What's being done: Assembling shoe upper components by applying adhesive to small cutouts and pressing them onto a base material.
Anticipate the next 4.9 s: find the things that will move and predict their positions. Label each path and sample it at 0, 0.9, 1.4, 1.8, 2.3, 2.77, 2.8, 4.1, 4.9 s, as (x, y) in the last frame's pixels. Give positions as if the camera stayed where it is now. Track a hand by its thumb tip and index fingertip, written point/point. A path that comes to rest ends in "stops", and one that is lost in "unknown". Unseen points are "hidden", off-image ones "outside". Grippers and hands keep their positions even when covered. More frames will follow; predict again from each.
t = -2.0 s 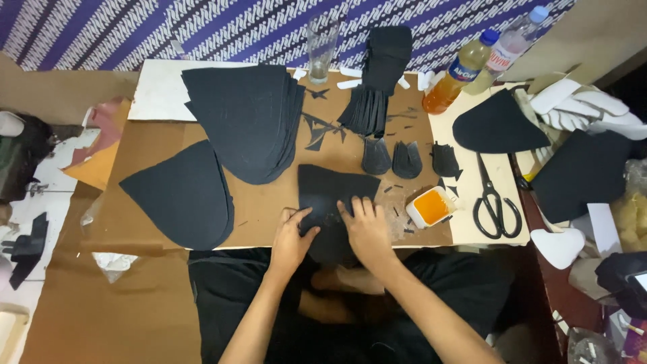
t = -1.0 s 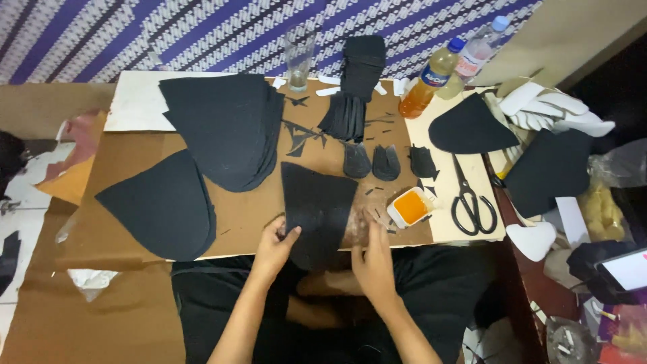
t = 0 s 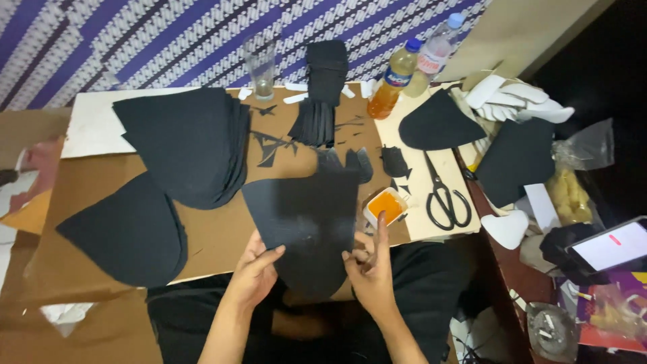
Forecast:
large black shoe upper piece: (306, 227) (486, 164) stops
stack of small black cutouts: (394, 162) (394, 162) (394, 162) (392, 159) (354, 162) (259, 215) (257, 216) (250, 220) (248, 223)
left hand: (282, 246)/(279, 213) (266, 228)/(278, 236) (270, 228)/(279, 235) (270, 228)/(281, 238) (280, 220)/(285, 216) (271, 211)/(254, 205) (267, 213)/(250, 206) (252, 234)/(258, 226) (293, 229)/(285, 227)
right hand: (346, 254)/(381, 214) (480, 198)/(531, 196) (443, 174)/(477, 154) (390, 167)/(415, 144) (352, 176)/(386, 146) (344, 220)/(364, 202) (355, 219)/(373, 204) (378, 238)/(383, 227) (378, 235)/(390, 230)

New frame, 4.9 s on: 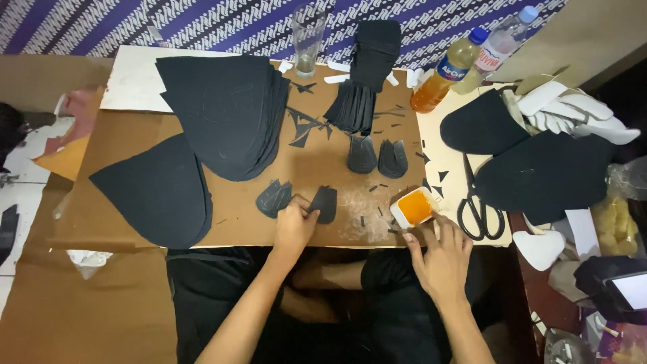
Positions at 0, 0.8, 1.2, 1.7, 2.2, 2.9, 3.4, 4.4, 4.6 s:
left hand: (317, 213)/(308, 210) (314, 224)/(311, 215) (309, 224)/(306, 221) (304, 224)/(304, 224) (310, 227)/(314, 213) (308, 228)/(311, 219) (307, 227)/(310, 213) stops
right hand: (406, 234)/(418, 230) (334, 212)/(329, 194) (330, 211)/(320, 192) (336, 235)/(320, 219) (342, 216)/(329, 196) (338, 240)/(325, 218) (328, 241)/(318, 216) (331, 216)/(323, 192) (340, 222)/(332, 196)

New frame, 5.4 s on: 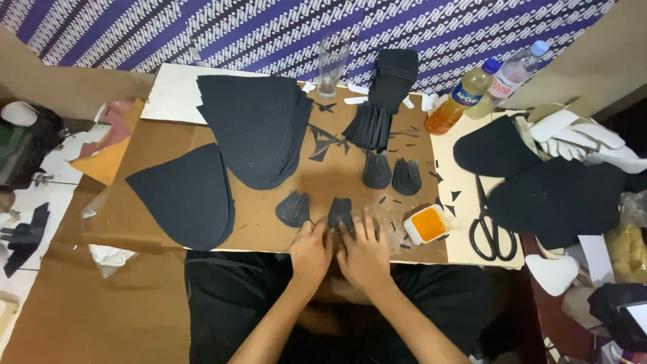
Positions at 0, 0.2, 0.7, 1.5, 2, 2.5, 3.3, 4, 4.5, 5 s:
small black tulip-shaped cutout: (340, 212) (342, 215) (350, 219) (341, 165) (328, 156) stops
left hand: (328, 231)/(326, 222) (333, 231)/(327, 234) (334, 233)/(333, 226) (331, 175)/(331, 169) (314, 170)/(317, 165) (294, 206)/(283, 207) (290, 224)/(290, 216) (297, 227)/(299, 214) (292, 220)/(297, 217) (321, 220)/(321, 216)
right hand: (341, 246)/(338, 226) (365, 244)/(362, 225) (366, 252)/(371, 222) (376, 256)/(383, 231) (385, 258)/(392, 233) (413, 234)/(429, 226) (433, 239)/(432, 236) (429, 245)/(429, 236) (428, 249)/(430, 237) (423, 252)/(424, 244)

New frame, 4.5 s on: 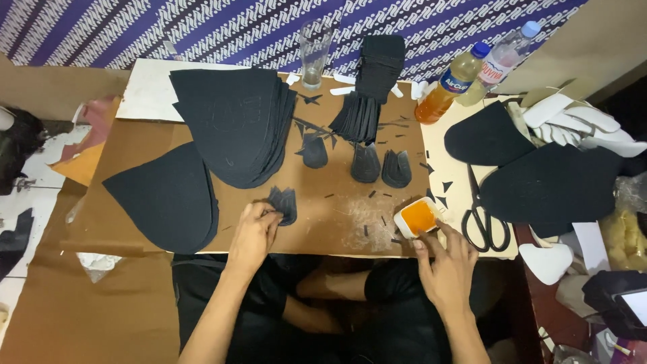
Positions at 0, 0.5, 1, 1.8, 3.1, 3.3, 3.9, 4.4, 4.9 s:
small black tulip-shaped cutout: hidden (320, 208) (332, 216) stops
left hand: (278, 219)/(283, 215) (306, 219)/(307, 214) (325, 224)/(309, 242) (317, 234)/(322, 224) (304, 231)/(310, 226) (308, 232)/(311, 222) (322, 229)/(319, 227) (322, 230)/(321, 229) (307, 235)/(304, 236)
right hand: (417, 244)/(420, 231) (413, 247)/(415, 238) (415, 245)/(419, 249) (344, 225)/(339, 208) (331, 234)/(320, 216) (336, 244)/(323, 228) (340, 240)/(329, 230) (340, 240)/(328, 230) (345, 234)/(335, 216)

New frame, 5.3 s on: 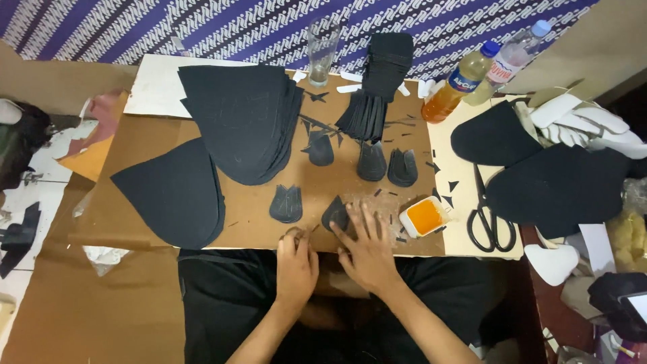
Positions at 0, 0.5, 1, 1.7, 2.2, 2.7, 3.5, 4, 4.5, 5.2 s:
small black tulip-shaped cutout: (335, 214) (334, 215) (336, 216) (333, 215) (333, 216) (335, 216) (338, 212) (340, 213) (343, 157) (342, 158)
left hand: (308, 247)/(309, 229) (301, 252)/(305, 241) (301, 252)/(303, 246) (299, 250)/(304, 244) (299, 250)/(304, 244) (297, 251)/(302, 247) (318, 213)/(315, 219) (323, 210)/(330, 211) (331, 156)/(333, 155) (382, 201)/(374, 211)
right hand: (340, 249)/(329, 223) (340, 253)/(329, 227) (343, 255)/(335, 231) (336, 255)/(332, 230) (334, 231)/(337, 204) (338, 253)/(333, 227) (350, 247)/(360, 213) (356, 249)/(363, 213) (356, 250)/(370, 220) (423, 252)/(443, 231)

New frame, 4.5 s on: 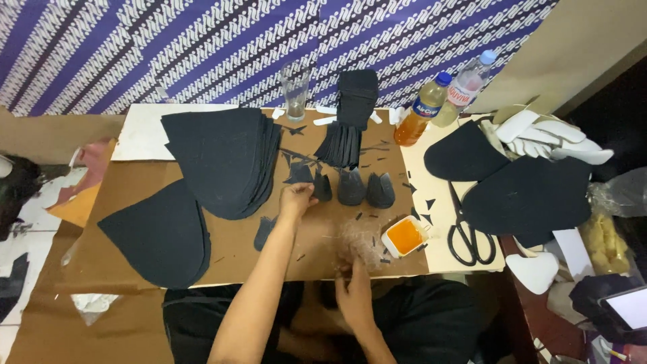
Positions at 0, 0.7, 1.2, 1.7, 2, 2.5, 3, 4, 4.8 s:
large black shoe upper piece: (463, 155) (463, 155) (463, 155) (463, 155) (463, 155) (465, 151) (488, 152) (327, 260) (319, 257)
left hand: (311, 186)/(313, 185) (361, 226)/(355, 236) (404, 257)/(394, 221) (403, 256)/(394, 222) (399, 259)/(391, 217) (343, 281)/(341, 257) (381, 273)/(379, 244) (304, 219)/(309, 221) (302, 189)/(281, 171)
right hand: (341, 276)/(352, 245) (404, 272)/(422, 250) (404, 264)/(428, 235) (401, 271)/(413, 245) (447, 217)/(456, 211) (446, 179)/(438, 170) (507, 173)/(533, 166) (358, 248)/(362, 238) (357, 252)/(362, 244)

